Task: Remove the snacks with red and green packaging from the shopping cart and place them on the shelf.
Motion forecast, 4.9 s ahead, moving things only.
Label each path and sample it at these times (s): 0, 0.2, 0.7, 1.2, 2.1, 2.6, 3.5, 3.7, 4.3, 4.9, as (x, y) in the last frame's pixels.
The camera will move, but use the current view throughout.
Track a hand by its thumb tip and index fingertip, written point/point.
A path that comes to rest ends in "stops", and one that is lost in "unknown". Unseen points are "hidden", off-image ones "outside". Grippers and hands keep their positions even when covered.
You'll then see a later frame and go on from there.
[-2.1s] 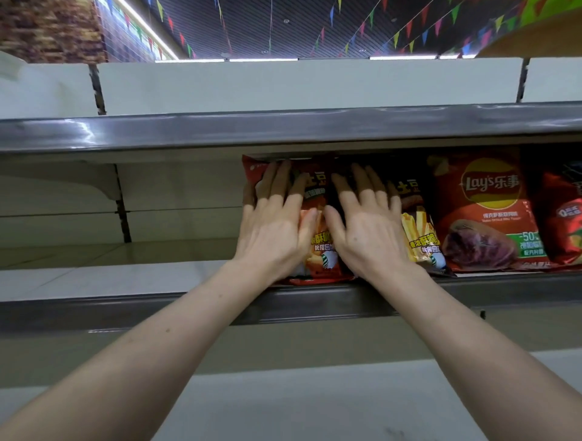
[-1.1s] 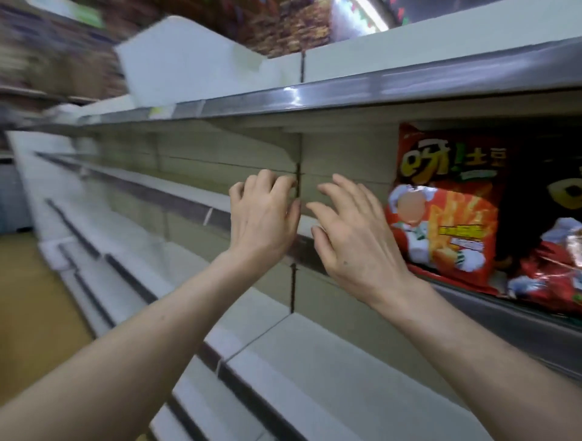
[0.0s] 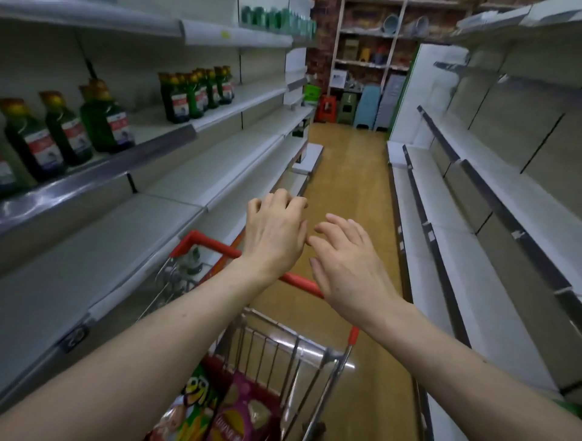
metal shopping cart with red handle: (246, 382) (246, 382) (246, 382) (246, 382) (211, 423) (241, 404) (312, 297) (321, 279) (353, 241) (381, 214)
left hand: (302, 218)/(300, 202) (268, 260)/(269, 242) (201, 381)/(206, 359) outside outside outside (234, 413)/(221, 406) (265, 365)/(248, 362) (334, 295)/(315, 297) (378, 259)/(359, 265)
right hand: (318, 262)/(317, 246) (279, 310)/(276, 293) (230, 432)/(234, 399) outside outside outside (236, 412)/(246, 408) (266, 367)/(272, 365) (332, 297)/(336, 300) (373, 264)/(377, 268)

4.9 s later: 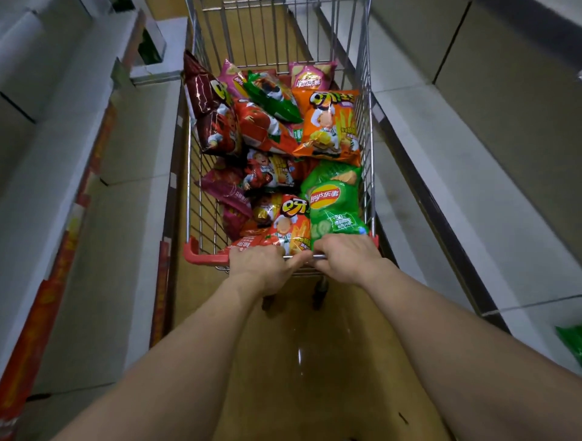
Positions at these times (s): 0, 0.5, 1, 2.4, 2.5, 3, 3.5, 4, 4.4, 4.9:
metal shopping cart with red handle: (282, 132) (286, 108) stops
green Lay's chip bag: (333, 207) (333, 207) (334, 213) (314, 216) (317, 216) (316, 213) (331, 134) hidden hidden hidden
red tomato potato-stick bag: (285, 225) (285, 225) (291, 220) (276, 224) (280, 233) (278, 229) (274, 163) outside hidden hidden
left hand: (310, 250)/(278, 270) (319, 225)/(290, 237) (315, 192)/(315, 202) (302, 158)/(302, 180) (286, 158)/(289, 183) (289, 182)/(288, 206) (289, 111)/(293, 137) unknown
right hand: (305, 257)/(314, 256) (316, 233)/(324, 235) (320, 197)/(337, 167) (309, 160)/(312, 176) (309, 165)/(316, 176) (314, 155)/(321, 184) (329, 33)/(327, 77) unknown

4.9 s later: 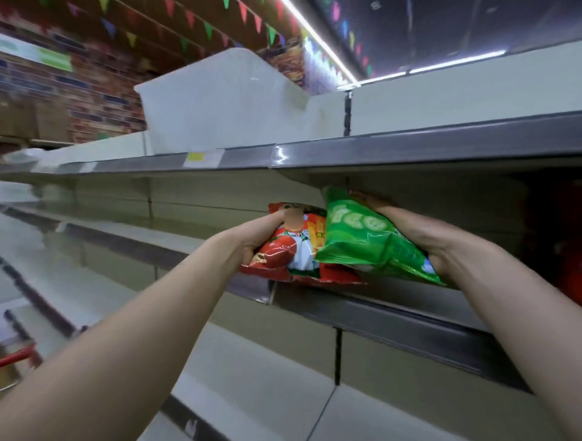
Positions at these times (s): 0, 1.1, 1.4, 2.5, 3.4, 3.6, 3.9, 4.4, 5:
green Lay's chip bag: (368, 236) (448, 229) (455, 223) (454, 225) (449, 222) (451, 217) stops
red tomato potato-stick bag: (296, 246) (326, 237) (326, 237) (326, 237) (326, 237) (326, 237) (338, 245) (350, 230) (409, 228)
left hand: (308, 217)/(313, 243) (455, 187)/(453, 208) (464, 195)/(447, 213) (430, 270)/(434, 252) (448, 213)/(424, 186) (418, 200)/(412, 178) (335, 220)/(311, 203) (344, 238)/(319, 219) (408, 247)/(410, 229)
right hand: (358, 210)/(351, 231) (478, 188)/(493, 201) (483, 186)/(487, 211) (477, 268)/(487, 239) (450, 228)/(457, 205) (423, 226)/(422, 209) (364, 219)/(369, 232) (367, 242)/(373, 261) (422, 219)/(430, 241)

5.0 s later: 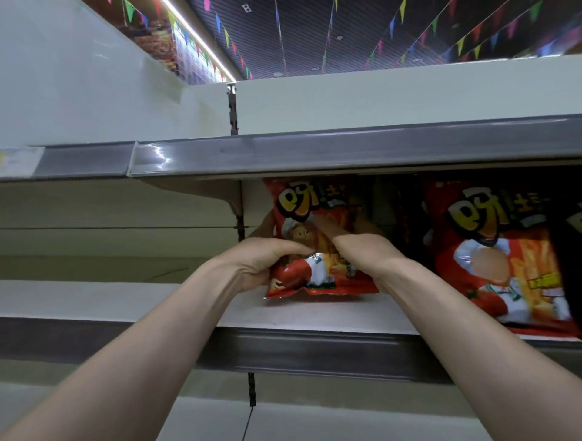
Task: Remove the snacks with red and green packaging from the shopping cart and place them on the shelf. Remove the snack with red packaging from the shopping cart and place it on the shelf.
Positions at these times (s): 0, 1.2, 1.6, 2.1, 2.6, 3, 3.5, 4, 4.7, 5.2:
red tomato potato-stick bag: (314, 238) (356, 238) (370, 244) hidden hidden hidden hidden hidden hidden hidden
left hand: (313, 257)/(312, 236) (331, 218)/(316, 219) (265, 229)/(264, 231) outside unknown
right hand: (322, 225)/(330, 245) (352, 249)/(353, 209) (294, 258)/(289, 234) outside unknown

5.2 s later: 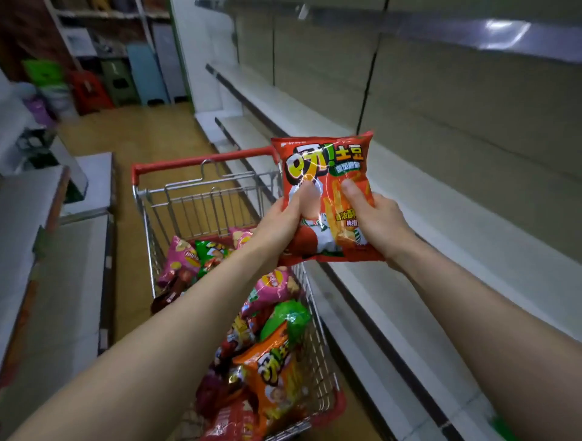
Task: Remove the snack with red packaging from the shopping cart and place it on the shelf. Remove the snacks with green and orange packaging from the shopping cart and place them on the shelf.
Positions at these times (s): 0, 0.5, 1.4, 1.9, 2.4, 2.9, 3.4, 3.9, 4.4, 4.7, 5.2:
red tomato potato-stick bag: (327, 200) outside hidden hidden hidden hidden hidden hidden hidden hidden hidden
left hand: (313, 177)/(313, 201) outside unknown
right hand: (341, 179)/(335, 202) outside unknown

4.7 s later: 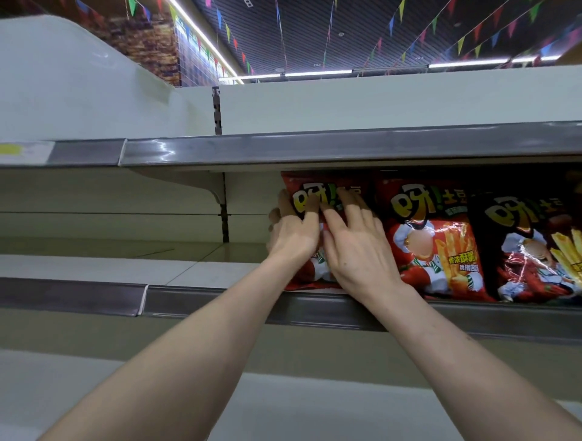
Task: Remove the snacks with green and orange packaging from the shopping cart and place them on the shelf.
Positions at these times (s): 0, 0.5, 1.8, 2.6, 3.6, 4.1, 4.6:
left hand: (314, 197)/(289, 196) (287, 215)/(272, 202) unknown
right hand: (330, 230)/(333, 218) (310, 246)/(308, 224) unknown

